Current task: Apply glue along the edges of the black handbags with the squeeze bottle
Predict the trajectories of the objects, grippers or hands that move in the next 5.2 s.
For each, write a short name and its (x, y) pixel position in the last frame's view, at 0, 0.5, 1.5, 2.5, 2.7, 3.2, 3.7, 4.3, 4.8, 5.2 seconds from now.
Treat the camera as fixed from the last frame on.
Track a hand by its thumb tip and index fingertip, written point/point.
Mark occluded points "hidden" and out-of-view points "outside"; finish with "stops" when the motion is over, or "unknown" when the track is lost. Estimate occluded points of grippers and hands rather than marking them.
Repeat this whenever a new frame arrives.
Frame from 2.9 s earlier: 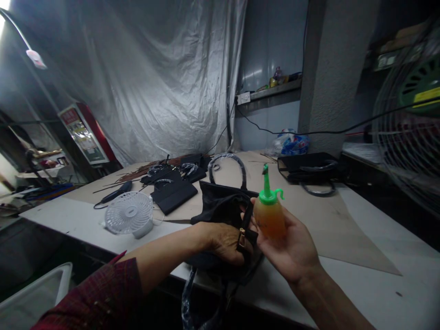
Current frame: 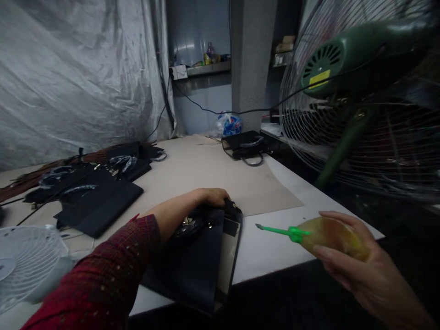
black handbag with wrapped handles: (196, 257) (206, 269) (209, 272) stops
glue squeeze bottle with green nozzle: (327, 237) (281, 214) (276, 214) (274, 218) (276, 217) (276, 231) (274, 223) (275, 228) (275, 235) (276, 239)
right hand: (312, 250)/(321, 215) (274, 217)/(278, 204) (269, 214)/(272, 206) (268, 217)/(270, 210) (271, 217)/(273, 209) (270, 229)/(268, 222) (271, 227)/(271, 218) (270, 231)/(268, 222) (275, 239)/(271, 229) (277, 243)/(271, 233)

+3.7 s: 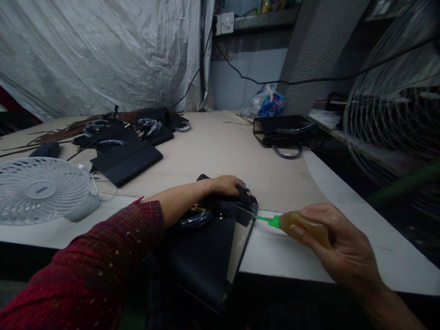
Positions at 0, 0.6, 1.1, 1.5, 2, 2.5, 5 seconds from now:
glue squeeze bottle with green nozzle: (300, 227) (299, 233) (298, 241) (298, 246) (296, 260) (297, 280) hidden
right hand: (295, 230)/(298, 221) (291, 234)/(291, 224) (295, 244)/(294, 233) (296, 250)/(294, 238) (298, 263)/(290, 253) (298, 273)/(290, 262) unknown

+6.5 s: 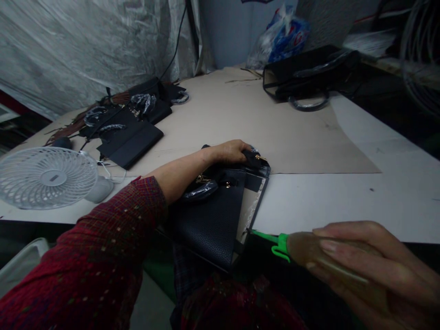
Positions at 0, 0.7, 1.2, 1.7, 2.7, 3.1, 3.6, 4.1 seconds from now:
black handbag with wrapped handles: (214, 213) (211, 211) (231, 165) (232, 182) (234, 190) stops
glue squeeze bottle with green nozzle: (310, 270) (338, 261) (433, 230) (329, 192) (336, 192) (331, 192) (330, 220) (326, 204)
left hand: (250, 166)/(254, 165) (242, 158)/(252, 158) (249, 107)/(257, 110) (238, 139)/(252, 142) (240, 149)/(252, 148) stops

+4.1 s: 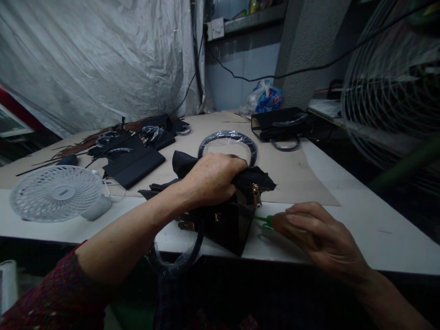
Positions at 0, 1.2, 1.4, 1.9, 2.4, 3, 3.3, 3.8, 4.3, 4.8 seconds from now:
black handbag with wrapped handles: (219, 212) (220, 213) (220, 214) (219, 213) (219, 212) (219, 213) (219, 213) (218, 216) (215, 219) (211, 228)
glue squeeze bottle with green nozzle: (291, 227) (292, 247) (293, 242) (296, 250) (299, 246) (301, 249) (298, 248) (303, 269) (296, 251) (300, 255)
left hand: (228, 179)/(236, 181) (227, 181)/(237, 181) (226, 182)/(237, 181) (226, 181)/(237, 182) (227, 181)/(237, 182) (226, 181)/(236, 183) (226, 182)/(236, 183) (224, 185)/(232, 189) (220, 189)/(228, 194) (209, 205)/(220, 213)
right hand: (292, 233)/(285, 224) (288, 242)/(282, 232) (288, 243)/(282, 233) (292, 251)/(289, 240) (295, 251)/(290, 240) (296, 250)/(290, 238) (295, 250)/(289, 238) (297, 266)/(292, 253) (290, 250)/(288, 239) (289, 254)/(288, 242)

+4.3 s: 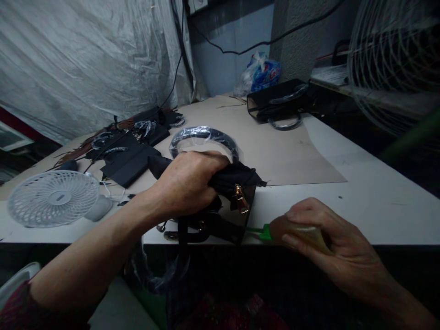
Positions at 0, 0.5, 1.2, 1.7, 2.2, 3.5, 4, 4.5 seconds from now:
black handbag with wrapped handles: (205, 211) (200, 221) (209, 223) (207, 226) (207, 227) (208, 229) stops
glue squeeze bottle with green nozzle: (294, 235) (298, 239) (292, 236) (296, 240) (292, 238) (294, 244) hidden hidden
left hand: (209, 179)/(217, 183) (196, 197)/(208, 204) (203, 219)/(219, 212) (190, 235)/(191, 241) (189, 236)/(189, 242) (196, 239)/(193, 235) (196, 238)/(188, 242) (197, 237)/(192, 239)
right hand: (287, 234)/(285, 223) (287, 238)/(284, 226) (284, 235)/(283, 225) (283, 239)/(281, 230) (285, 243)/(283, 233) (290, 248)/(286, 232) unknown

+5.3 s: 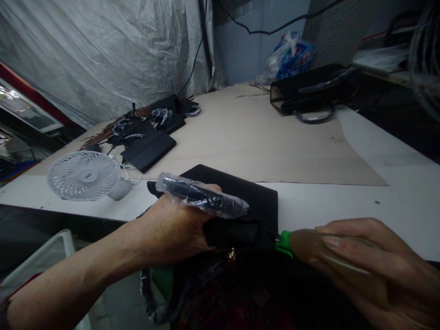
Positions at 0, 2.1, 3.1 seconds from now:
glue squeeze bottle with green nozzle: hidden (325, 259) (346, 250)
left hand: (216, 225)/(216, 227) (222, 231)/(217, 228) (223, 235)/(221, 228)

